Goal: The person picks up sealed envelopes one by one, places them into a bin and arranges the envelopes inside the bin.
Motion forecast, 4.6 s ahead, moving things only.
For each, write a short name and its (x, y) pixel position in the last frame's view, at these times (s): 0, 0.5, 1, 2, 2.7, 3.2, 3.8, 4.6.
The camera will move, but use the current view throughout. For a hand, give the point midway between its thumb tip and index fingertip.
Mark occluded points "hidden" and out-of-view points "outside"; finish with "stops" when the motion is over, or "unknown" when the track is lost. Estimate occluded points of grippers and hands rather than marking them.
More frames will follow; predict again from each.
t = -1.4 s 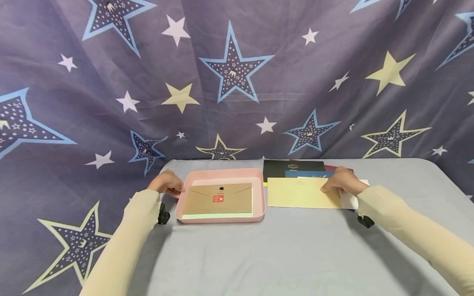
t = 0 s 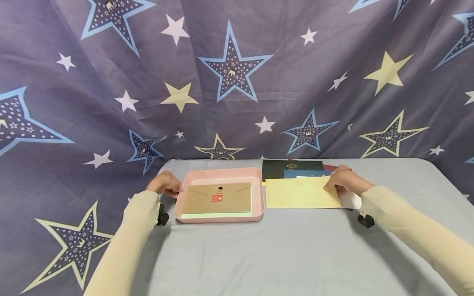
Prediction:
pale yellow envelope: (301, 193) (302, 193) (302, 192) (302, 190) (301, 191) (301, 190) (303, 187) (304, 178)
right hand: (321, 186) (325, 184) (324, 182) (322, 180) (323, 181) (322, 179) (325, 176) (328, 169)

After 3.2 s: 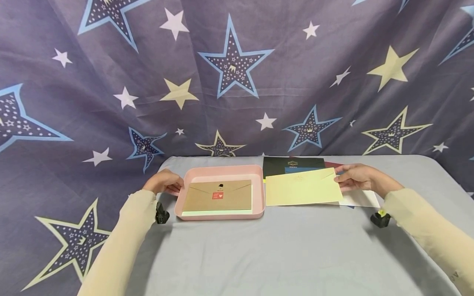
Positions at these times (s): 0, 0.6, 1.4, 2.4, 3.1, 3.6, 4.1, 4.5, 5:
pale yellow envelope: (302, 187) (304, 184) (306, 176) (283, 171) (268, 171) (258, 175) (257, 179) (254, 180) (249, 181)
right hand: (324, 177) (327, 174) (329, 166) (308, 161) (294, 160) (283, 163) (279, 165) (276, 166) (270, 168)

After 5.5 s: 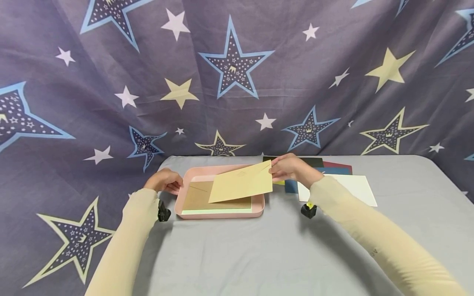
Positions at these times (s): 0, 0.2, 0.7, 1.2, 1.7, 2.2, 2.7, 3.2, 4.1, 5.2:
pale yellow envelope: (241, 183) (239, 182) (234, 183) (230, 185) (226, 186) (222, 188) (219, 190) stops
right hand: (263, 170) (261, 170) (257, 171) (254, 175) (250, 177) (246, 179) (244, 181) (245, 182) (246, 187) (257, 177)

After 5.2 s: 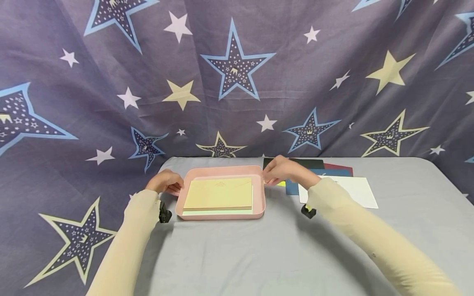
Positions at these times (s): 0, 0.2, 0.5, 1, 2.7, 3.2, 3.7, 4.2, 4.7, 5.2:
white envelope with gold emblem: (351, 189) (351, 189) (351, 189) (351, 189) (351, 189) (351, 189) (351, 189) (351, 189) (339, 191) hidden
right hand: (258, 178) (268, 172) (287, 165) (316, 166) unknown

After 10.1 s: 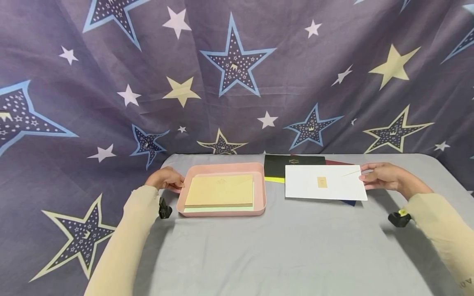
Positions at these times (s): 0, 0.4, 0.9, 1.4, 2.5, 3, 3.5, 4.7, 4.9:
white envelope with gold emblem: (324, 182) (320, 178) (308, 172) (295, 171) (276, 175) (266, 178) (260, 180) (243, 184) (240, 185)
right hand: (349, 175) (345, 172) (333, 167) (322, 164) (301, 165) (291, 166) (283, 167) (265, 172) (262, 173)

